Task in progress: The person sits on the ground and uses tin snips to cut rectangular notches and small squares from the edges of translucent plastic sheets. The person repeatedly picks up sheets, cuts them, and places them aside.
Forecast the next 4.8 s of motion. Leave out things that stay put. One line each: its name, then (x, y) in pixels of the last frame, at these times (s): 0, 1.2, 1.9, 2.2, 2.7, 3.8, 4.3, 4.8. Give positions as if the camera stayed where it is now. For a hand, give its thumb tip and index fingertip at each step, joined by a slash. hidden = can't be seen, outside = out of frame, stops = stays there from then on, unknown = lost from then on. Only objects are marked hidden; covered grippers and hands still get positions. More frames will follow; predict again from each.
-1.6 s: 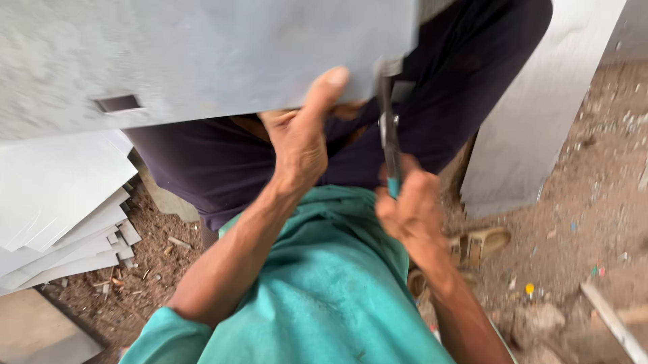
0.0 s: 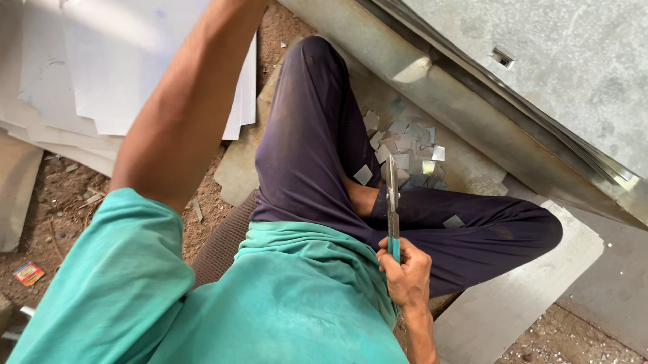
tin snips with teal handles: (393, 210) (379, 168) (424, 226) (416, 225) (426, 221) (397, 212) (389, 190) (403, 197)
speckled grey sheet with slot: (562, 66) (463, 112) (375, 115) (333, 123) (334, 121) (477, 133) (465, 141) (476, 148)
right hand: (386, 253)/(381, 246) (365, 218)/(356, 203) (397, 262)/(389, 245) (382, 262)/(383, 235) (395, 253)/(390, 251) (382, 265)/(374, 243) (379, 242)/(371, 218) (396, 250)/(389, 241)

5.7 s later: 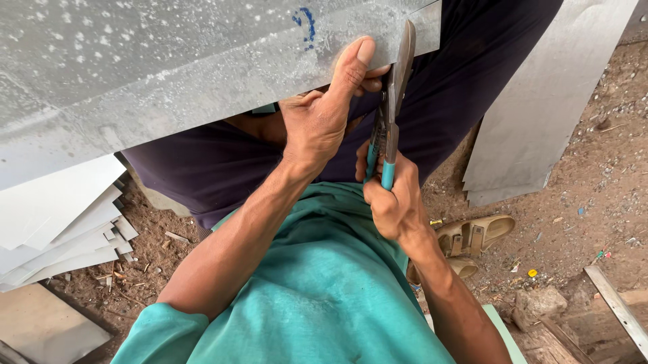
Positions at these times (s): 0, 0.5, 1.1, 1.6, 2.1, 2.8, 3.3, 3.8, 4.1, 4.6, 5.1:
tin snips with teal handles: (391, 111) (438, 130) (375, 135) (283, 120) (293, 121) (393, 114) (388, 108) (433, 122) (405, 133) (299, 125) (303, 109)
speckled grey sheet with slot: (202, 66) (193, 47) (235, 18) outside outside (201, 64) (198, 75) (184, 46) (188, 55) outside outside
left hand: (362, 62)/(370, 50) (402, 13)/(393, 29) (10, 117)/(41, 104) (171, 92)/(180, 86) (118, 37)/(142, 68) (343, 60)/(355, 48) (346, 72)/(353, 57) (378, 60)/(351, 34) (9, 106)/(35, 74) (194, 94)/(194, 85) (197, 89)/(199, 85)
right hand: (375, 186)/(366, 166) (424, 179)/(420, 172) (378, 195)/(368, 187) (309, 204)/(285, 161) (313, 184)/(312, 184) (375, 200)/(361, 156) (372, 183)/(365, 175) (406, 171)/(406, 164) (397, 181)/(390, 179) (318, 209)/(295, 169) (322, 182)/(317, 178)

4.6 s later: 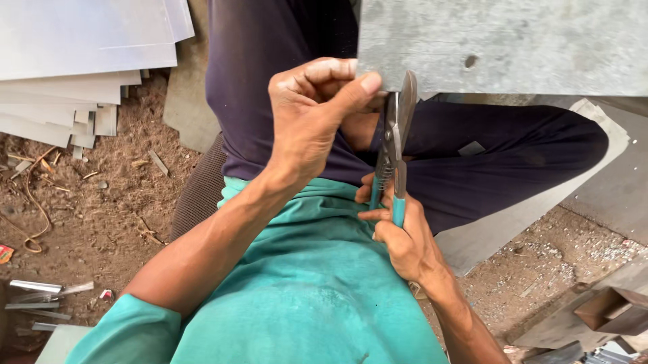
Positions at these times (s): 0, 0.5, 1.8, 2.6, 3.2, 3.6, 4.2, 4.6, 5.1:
tin snips with teal handles: (395, 150) (401, 139) (455, 170) (446, 181) (402, 159) (405, 145) (399, 136) (396, 143) (405, 126)
speckled grey sheet with slot: (504, 47) (504, 40) (360, 49) outside hidden hidden hidden hidden hidden
left hand: (360, 84)/(360, 76) (371, 83)/(369, 79) (463, 132)/(468, 120) (496, 126)/(475, 64) outside outside outside outside (369, 37)/(375, 31)
right hand: (381, 229)/(363, 183) (390, 206)/(381, 200) (417, 217)/(413, 196) (408, 224)/(403, 215) (382, 213)/(376, 204) (387, 203)/(379, 192) (383, 195)/(374, 183) (391, 208)/(376, 192) (395, 212)/(373, 161)

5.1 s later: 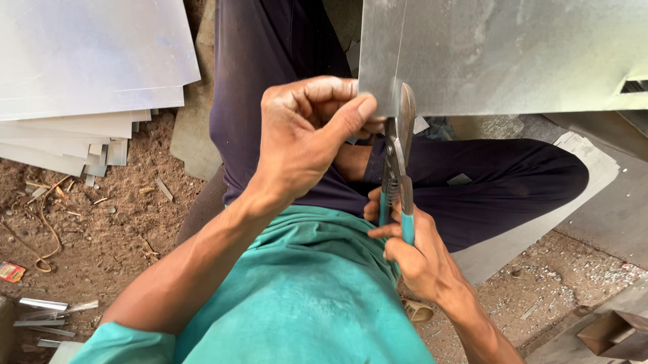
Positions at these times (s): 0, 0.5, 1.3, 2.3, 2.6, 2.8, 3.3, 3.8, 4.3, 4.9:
tin snips with teal handles: (399, 167) (404, 167) (439, 208) (410, 198) (389, 195) (378, 183) (378, 170) (380, 176) (426, 208) (440, 194)
stained grey sheet with slot: (506, 56) (512, 64) (328, 88) (352, 84) (483, 88) (480, 83) (470, 85) (477, 94) (333, 66) (320, 79)
left hand: (365, 100)/(370, 94) (387, 74)/(378, 85) (469, 165)/(471, 155) (327, 96)/(336, 86) (324, 97)/(325, 103) (347, 108)/(350, 99) (338, 118)/(345, 108) (367, 62)/(354, 90) (457, 153)/(454, 149) (458, 161)/(457, 152)
right hand: (392, 244)/(372, 197) (399, 230)/(392, 228) (409, 261)/(404, 228) (409, 254)/(406, 248) (384, 257)/(373, 237) (372, 257)/(354, 218) (365, 237)/(353, 199) (375, 229)/(367, 225) (388, 255)/(390, 218) (401, 242)/(396, 221)

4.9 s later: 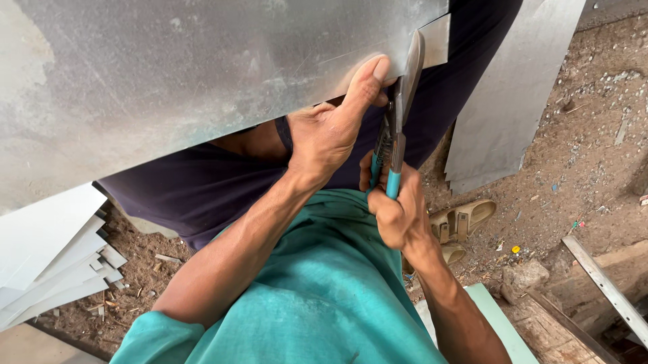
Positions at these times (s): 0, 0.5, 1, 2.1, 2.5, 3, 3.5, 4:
tin snips with teal handles: (398, 119) (429, 118) (396, 145) (287, 134) (354, 160) (387, 137) (382, 133) (387, 153)
stained grey sheet with slot: (208, 73) (206, 44) (219, 39) outside (238, 37) (199, 88) (178, 73) (194, 76)
left hand: (379, 80)/(380, 65) (417, 41)/(415, 31) outside (156, 115)/(157, 113) (224, 59)/(228, 65) (348, 96)/(354, 80) (314, 66)/(313, 69) outside/(34, 106)
right hand: (377, 196)/(367, 174) (442, 180)/(441, 173) (389, 198)/(383, 196) (313, 198)/(308, 195) (370, 210)/(346, 185) (381, 210)/(366, 171) (411, 176)/(413, 172) (392, 210)/(383, 205)

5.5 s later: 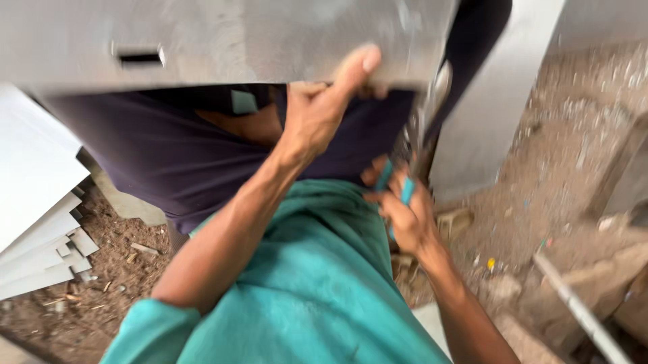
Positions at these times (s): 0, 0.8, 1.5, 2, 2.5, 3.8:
tin snips with teal handles: (413, 142) (401, 113) (398, 128) (512, 112) hidden (359, 85)
stained grey sheet with slot: (228, 42) (217, 59) outside outside hidden hidden
left hand: (368, 71)/(369, 77) (389, 69)/(388, 54) (371, 77)/(370, 50) (219, 63)/(221, 49) (285, 44)/(303, 29) outside
right hand: (388, 204)/(377, 174) (384, 175)/(382, 171) (384, 178)/(377, 168) (456, 157)/(453, 148) (400, 128)/(396, 121) (339, 146)/(345, 128)

